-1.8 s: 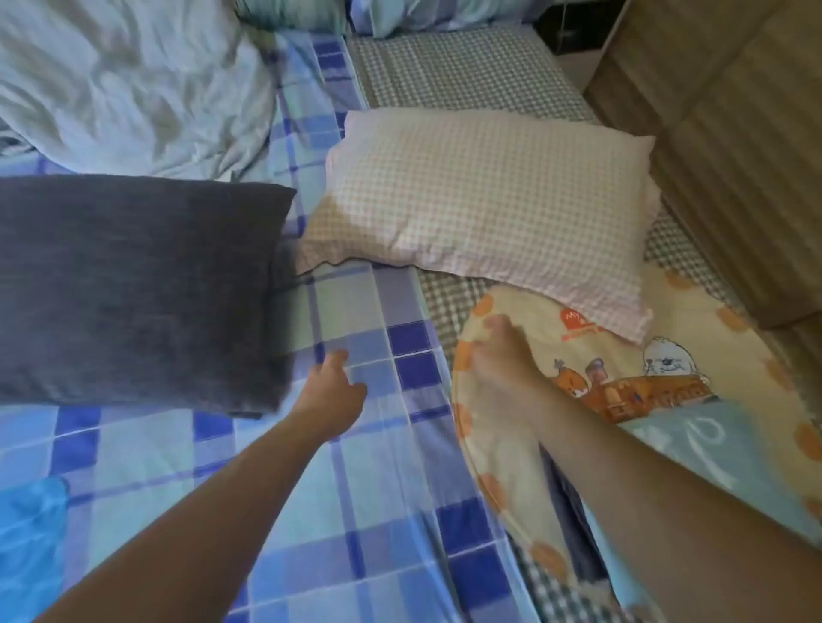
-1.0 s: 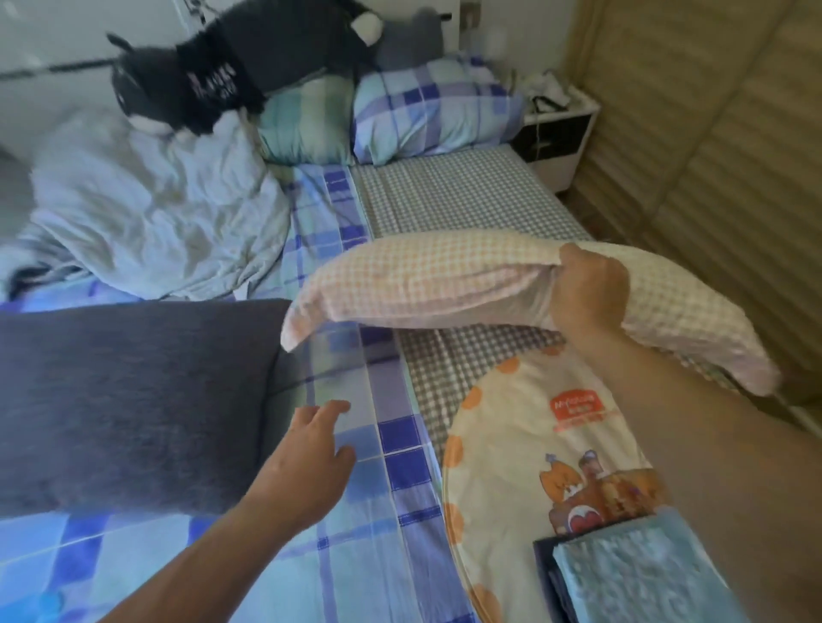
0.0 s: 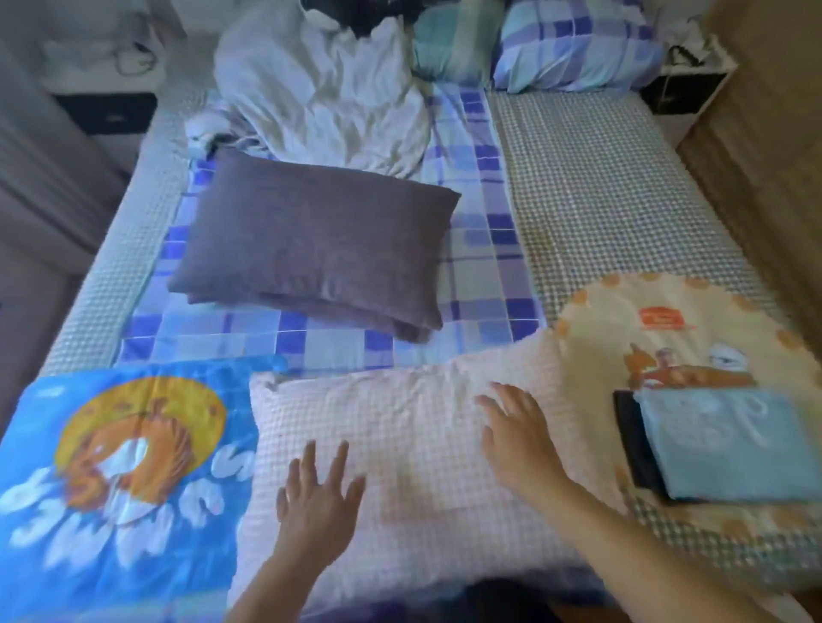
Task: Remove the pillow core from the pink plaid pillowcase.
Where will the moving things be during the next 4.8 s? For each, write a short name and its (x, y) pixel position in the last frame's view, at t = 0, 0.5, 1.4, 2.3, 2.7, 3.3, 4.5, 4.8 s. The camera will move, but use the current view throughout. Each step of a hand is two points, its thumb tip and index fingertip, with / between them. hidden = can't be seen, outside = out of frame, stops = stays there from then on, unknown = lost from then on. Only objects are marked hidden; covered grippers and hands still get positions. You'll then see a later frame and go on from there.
pink plaid pillowcase: (417, 469) (419, 472) (419, 472) (449, 505) (428, 506) (400, 515) (385, 487) (407, 473)
left hand: (356, 471)/(340, 437) (365, 524)/(349, 462) (364, 498)/(363, 477) (259, 604)/(263, 610) (278, 613)/(282, 610) (265, 608)/(269, 616) (498, 545)/(505, 515) (516, 512)/(520, 514)
right hand: (487, 427)/(480, 405) (491, 515)/(499, 460) (453, 445)/(454, 428) (390, 551)/(378, 544) (400, 539)/(408, 544) (379, 550)/(392, 530) (567, 506)/(585, 475) (583, 481)/(579, 462)

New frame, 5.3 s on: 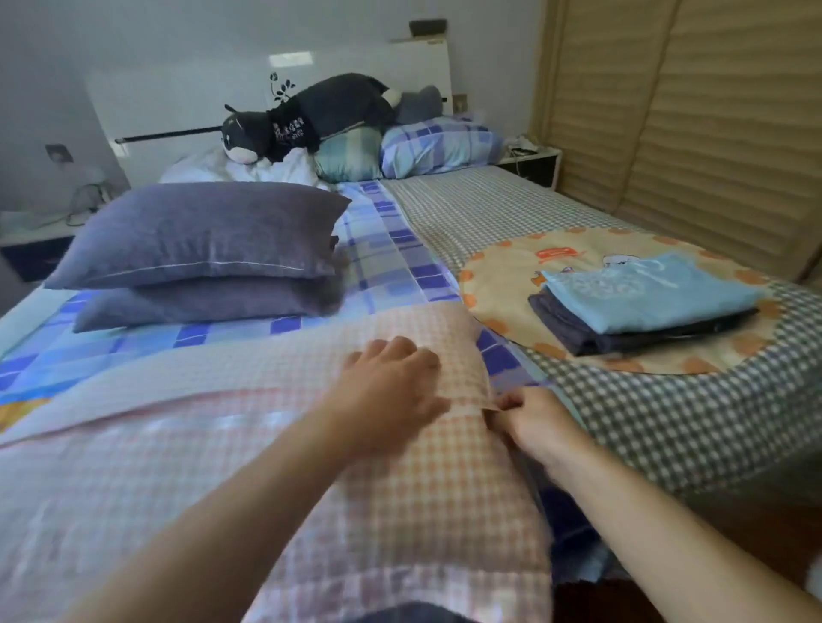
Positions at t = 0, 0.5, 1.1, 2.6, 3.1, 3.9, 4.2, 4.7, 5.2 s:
pink plaid pillowcase: (257, 450) (295, 466) (289, 476) (298, 477) (287, 497) (245, 474) (223, 448) (246, 603) (145, 422)
white pillow core: hidden hidden hidden hidden (347, 439) (347, 439) (347, 439) (366, 407) (317, 439)
left hand: (445, 398)/(429, 368) (494, 435)/(484, 422) (443, 469)/(468, 426) (497, 425)/(474, 425) (248, 451)/(247, 464) outside outside (101, 447)/(109, 418) outside
right hand: (485, 423)/(486, 426) (492, 421)/(490, 415) (478, 425)/(466, 424) (509, 416)/(528, 436) (484, 386)/(488, 366) (152, 528)/(170, 500) (56, 615)/outside (138, 533)/(104, 543) (91, 575)/(59, 521)

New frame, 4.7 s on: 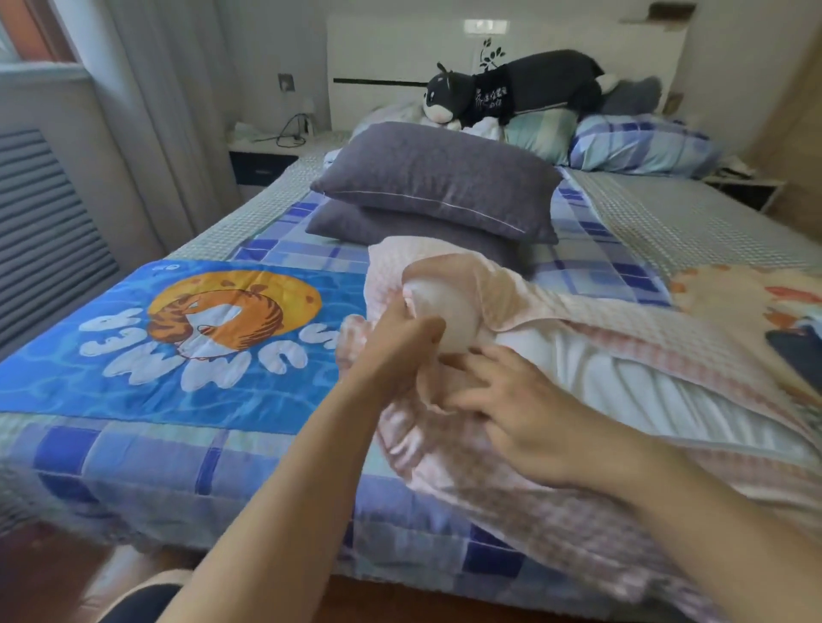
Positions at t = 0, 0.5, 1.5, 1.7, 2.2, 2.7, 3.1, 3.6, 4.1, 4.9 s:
pink plaid pillowcase: (578, 495) (467, 317) (544, 504) (555, 337) (597, 528) (672, 534) (687, 338) (617, 313) (717, 424) (562, 343)
white pillow core: (597, 379) (531, 389) (489, 395) (478, 434) (506, 382) (522, 376) (462, 401) (532, 403) (467, 344) (496, 468)
left hand: (435, 324)/(434, 305) (301, 412)/(288, 431) (339, 368)/(311, 348) (459, 432)/(465, 383) (515, 333)/(523, 328) (554, 370)/(582, 311) (676, 528)/(710, 491) (631, 571)/(640, 554) (412, 269)/(408, 241) (779, 569)/(787, 536)
right hand: (479, 402)/(434, 399) (408, 419)/(391, 369) (430, 330)/(413, 280) (498, 439)/(484, 398) (692, 594)/(701, 597) outside/(819, 433) (797, 476)/(797, 439) (735, 355)/(740, 347) (672, 238)/(617, 250) (648, 294)/(640, 279)

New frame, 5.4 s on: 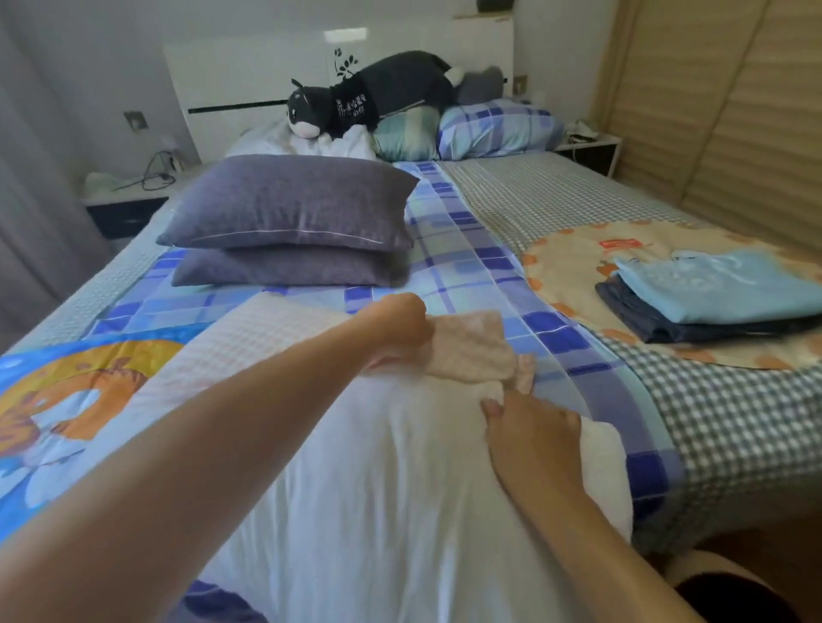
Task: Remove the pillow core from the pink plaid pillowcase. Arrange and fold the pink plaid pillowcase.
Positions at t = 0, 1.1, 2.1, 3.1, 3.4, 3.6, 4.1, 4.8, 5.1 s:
pink plaid pillowcase: (321, 328) (231, 408) (211, 457) (211, 457) (211, 457) (211, 457) (314, 407) (473, 394) (461, 390)
white pillow core: (379, 482) (471, 438) (452, 401) (554, 209) (566, 212) stops
left hand: (421, 323)/(411, 329) (104, 407)/(64, 399) (264, 319)/(214, 310) (476, 173)/(449, 160) (417, 349)/(406, 339) (291, 412)/(300, 405) (104, 464)/(119, 452) (354, 427)/(363, 413) (407, 488)/(413, 443)
right hand: (489, 395)/(509, 394) (438, 316)/(460, 340) (437, 181)/(437, 189) (633, 167)/(646, 137) (545, 309)/(544, 290) (436, 363)/(434, 348) (365, 346)/(375, 361) (490, 431)/(470, 370) (478, 336)/(468, 341)

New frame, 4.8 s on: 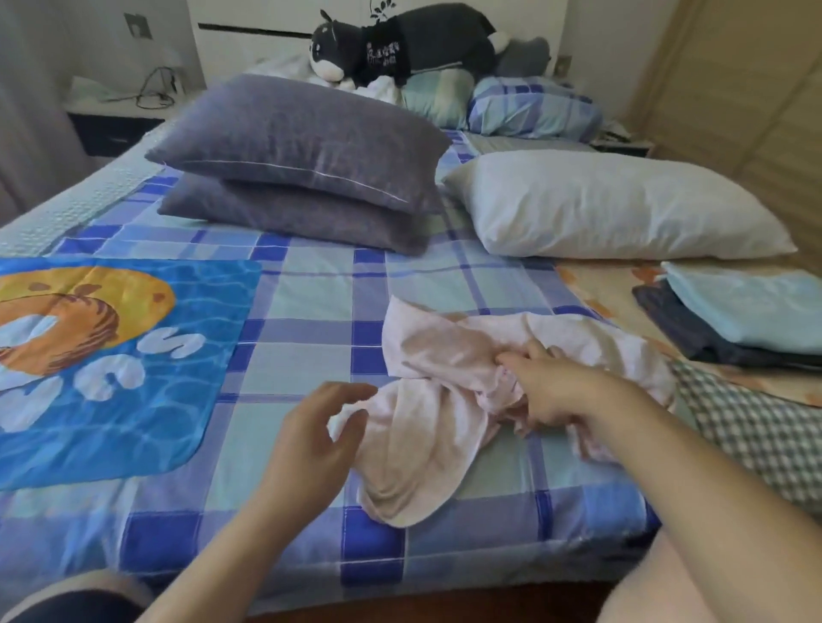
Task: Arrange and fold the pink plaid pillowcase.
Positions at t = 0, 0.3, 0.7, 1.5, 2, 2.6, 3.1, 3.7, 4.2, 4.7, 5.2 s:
pink plaid pillowcase: (482, 385) (470, 379) (384, 394) (337, 392) (347, 385) (384, 391) (381, 388) (404, 398) (429, 398) (462, 391) (451, 408)
left hand: (364, 408)/(379, 393) (413, 485)/(426, 434) (329, 350)/(333, 317) (430, 397)/(446, 399) (434, 417)/(440, 411) (384, 363)/(396, 346) (481, 450)/(447, 460) (335, 358)/(349, 323) (495, 266)/(516, 267) (387, 345)/(389, 348) (350, 436)/(370, 410)
right hand: (516, 434)/(498, 359) (520, 322)/(503, 326) (514, 346)/(497, 352) (435, 435)/(440, 366) (435, 418)/(443, 360) (578, 356)/(545, 342) (626, 329)/(610, 315) (521, 335)/(511, 344) (483, 330)/(469, 274) (656, 295)/(650, 307) (465, 421)/(468, 428)

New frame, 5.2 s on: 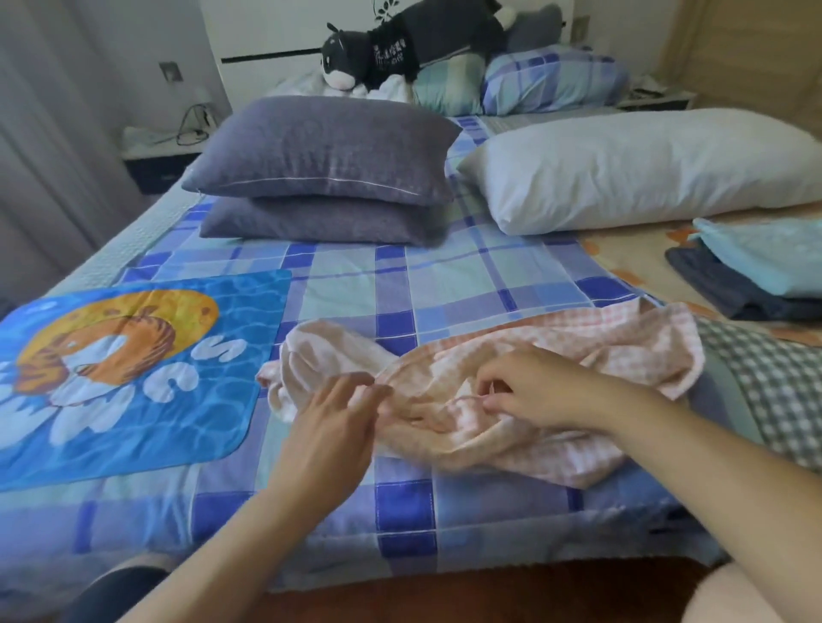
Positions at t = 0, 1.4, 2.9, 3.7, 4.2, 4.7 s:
pink plaid pillowcase: (482, 392) (472, 391) (477, 391) outside (417, 354) (423, 411)
left hand: (373, 417)/(390, 393) (324, 368)/(312, 384) (373, 360)/(390, 342) outside (185, 465)/(197, 449) (435, 426)/(446, 398)
right hand: (481, 397)/(484, 404) (533, 344)/(498, 328) (499, 305)/(491, 310) outside (681, 392)/(643, 394) (609, 332)/(602, 330)

